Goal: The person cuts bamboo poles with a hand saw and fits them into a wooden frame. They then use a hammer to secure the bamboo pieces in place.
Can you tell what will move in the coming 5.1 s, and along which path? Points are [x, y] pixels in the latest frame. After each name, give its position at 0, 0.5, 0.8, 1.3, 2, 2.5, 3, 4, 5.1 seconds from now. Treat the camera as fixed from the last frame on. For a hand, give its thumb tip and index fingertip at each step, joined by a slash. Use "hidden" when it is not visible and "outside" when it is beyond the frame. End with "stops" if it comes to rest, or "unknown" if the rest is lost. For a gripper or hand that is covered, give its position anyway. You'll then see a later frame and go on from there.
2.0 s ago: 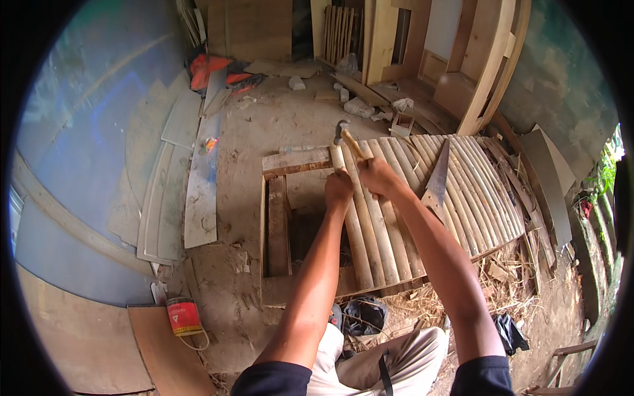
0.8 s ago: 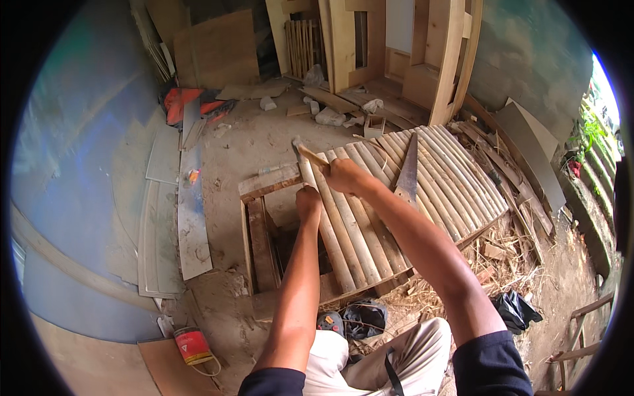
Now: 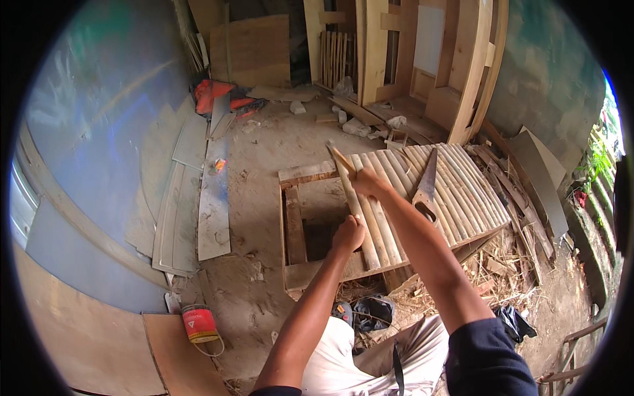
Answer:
claw hammer with wooden handle: [343, 162] [395, 232] [426, 259] [448, 277] [455, 317] [472, 306] [484, 316] [436, 298] [442, 301]
machete with wooden handle: hidden [454, 314] [454, 314] [454, 314] [454, 314] [454, 314] [454, 314] [454, 314] [477, 301]
left hand: [360, 216]/[355, 224] [360, 221]/[362, 220] [361, 221]/[362, 221] [360, 222]/[341, 219] [358, 211]/[341, 215] [352, 202]/[340, 206] [390, 233]/[378, 213] [391, 234]/[387, 221] [386, 238]/[384, 224]
right hand: [339, 151]/[347, 162] [400, 256]/[396, 275] [418, 282]/[414, 291] [427, 286]/[420, 297] [431, 328]/[413, 336] [444, 311]/[417, 326] [443, 327]/[428, 342] [404, 308]/[413, 307] [463, 326]/[469, 326]

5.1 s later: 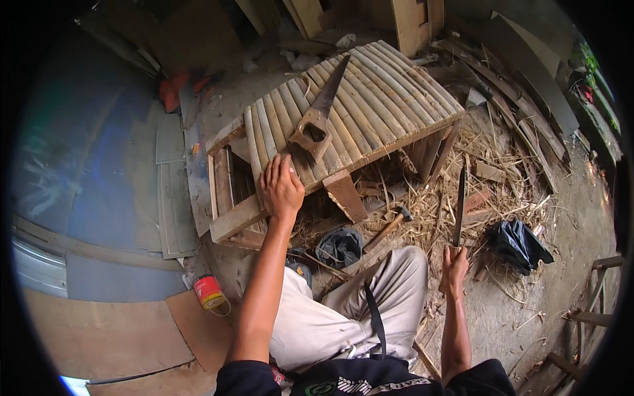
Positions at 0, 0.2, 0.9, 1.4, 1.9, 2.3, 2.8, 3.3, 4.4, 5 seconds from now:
machete with wooden handle: [459, 218] [446, 195] [359, 179] [342, 162] [361, 220] [348, 187] [360, 220] [349, 172] [360, 205] [340, 237]
left hand: [290, 169]/[286, 155] [292, 166]/[288, 151] [296, 167]/[290, 153] [295, 167]/[290, 153] [293, 165]/[289, 151] [293, 165]/[289, 152] [293, 166]/[290, 151] [294, 165]/[290, 152] [296, 167]/[291, 153] [289, 210]/[304, 201]
right hand: [448, 249]/[457, 248] [418, 234]/[433, 225] [365, 221]/[375, 208] [356, 206]/[368, 192] [362, 250]/[372, 239] [351, 204]/[347, 224] [362, 241]/[363, 257] [351, 201]/[352, 215] [358, 232]/[358, 241] [348, 262]/[333, 287]

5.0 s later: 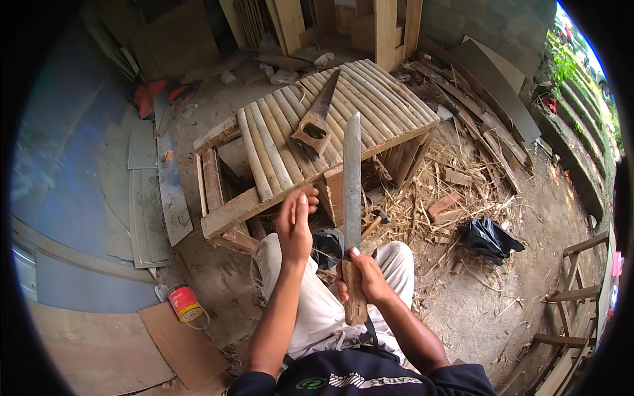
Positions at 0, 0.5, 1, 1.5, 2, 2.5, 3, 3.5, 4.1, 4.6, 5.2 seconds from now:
machete with wooden handle: [353, 218] [338, 237] [331, 239] [437, 236] [424, 278] [433, 263] stops
left hand: [300, 197]/[311, 191] [324, 223]/[327, 219] [313, 224]/[320, 225] [304, 232]/[312, 238] [374, 241]/[376, 245] [323, 209]/[326, 210] [375, 163]/[370, 133] [341, 159]/[342, 154] [235, 169]/[228, 158] [214, 165]/[218, 167] [181, 111]/[185, 116]
right hand: [353, 247]/[339, 275] [347, 268]/[334, 297] [343, 272]/[338, 299] [428, 243]/[434, 247] [413, 298]/[422, 296] [420, 230]/[423, 227] [430, 217]/[429, 215] [416, 204]/[415, 203] [299, 136]/[327, 115] [303, 154]/[322, 124] [247, 140]/[264, 120]

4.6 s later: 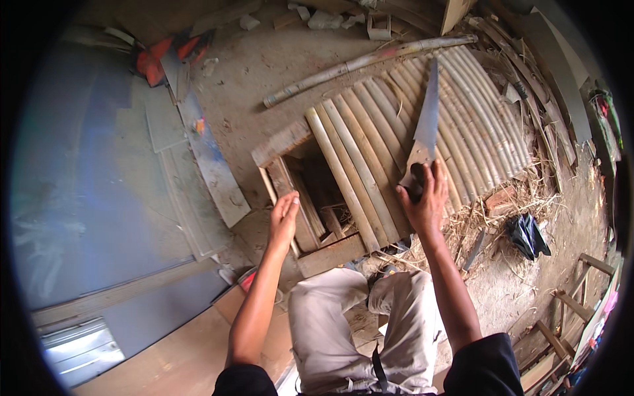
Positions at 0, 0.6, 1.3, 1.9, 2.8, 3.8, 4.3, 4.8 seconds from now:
long bamboo pole: [367, 60] [367, 60] [367, 60] [351, 77] [311, 44] [313, 98] [315, 82] [354, 202]
left hand: [296, 197]/[297, 192] [244, 162]/[248, 157] [286, 107]/[277, 98] [283, 116]/[281, 101] [215, 113]/[222, 114] [195, 148]/[203, 164] [184, 178]/[191, 159] [205, 137]/[207, 111]
right hand: [402, 187]/[428, 162] [337, 170]/[355, 143] [326, 119]/[336, 103] [324, 122]/[334, 107] [314, 102]/[327, 97] [325, 69]/[332, 90] [297, 69]/[303, 75] [341, 180]/[358, 171]

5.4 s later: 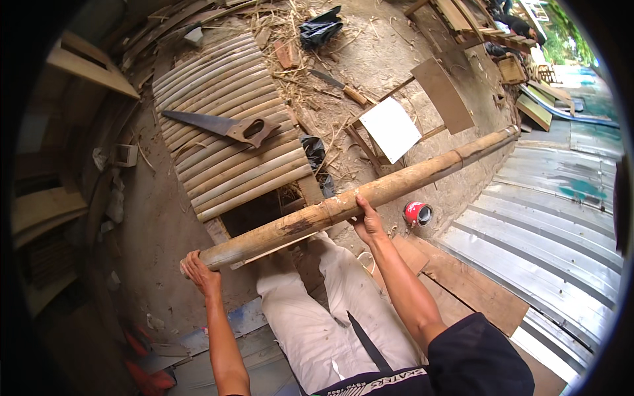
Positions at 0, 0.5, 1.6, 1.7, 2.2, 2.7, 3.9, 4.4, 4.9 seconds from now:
hand saw: [224, 127] [224, 127] [224, 127] [224, 127] [224, 127] [224, 127] [224, 127] [224, 127] [234, 136]
long bamboo pole: [359, 200] [364, 178] [350, 190] [349, 190] [342, 190] [339, 191] [345, 189] [331, 195] [340, 189]
left hand: [210, 267]/[198, 252] [232, 251]/[215, 228] [239, 245]/[229, 226] [242, 246]/[232, 227] [249, 247]/[237, 228] stops
right hand: [359, 198]/[356, 193] [367, 168]/[364, 172] [383, 172]/[379, 172] [383, 170]/[378, 171] [386, 163]/[381, 166] [388, 159]/[381, 164] [365, 182]/[379, 168] [261, 159]/[259, 134] [266, 161]/[270, 155]

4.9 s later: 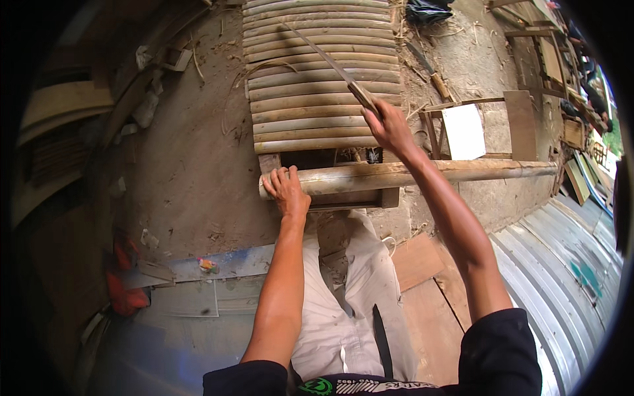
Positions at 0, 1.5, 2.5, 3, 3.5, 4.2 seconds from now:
hand saw: [342, 72] [440, 195] [443, 192] [444, 191] [442, 191] [477, 243]
left hand: [298, 192]/[295, 170] [285, 188]/[287, 165] [289, 192]/[287, 168] stops
right hand: [367, 114]/[371, 109] [457, 174]/[449, 181] [460, 168]/[457, 174] [460, 167]/[457, 178] [458, 169]/[458, 177] [459, 258]/[457, 262]

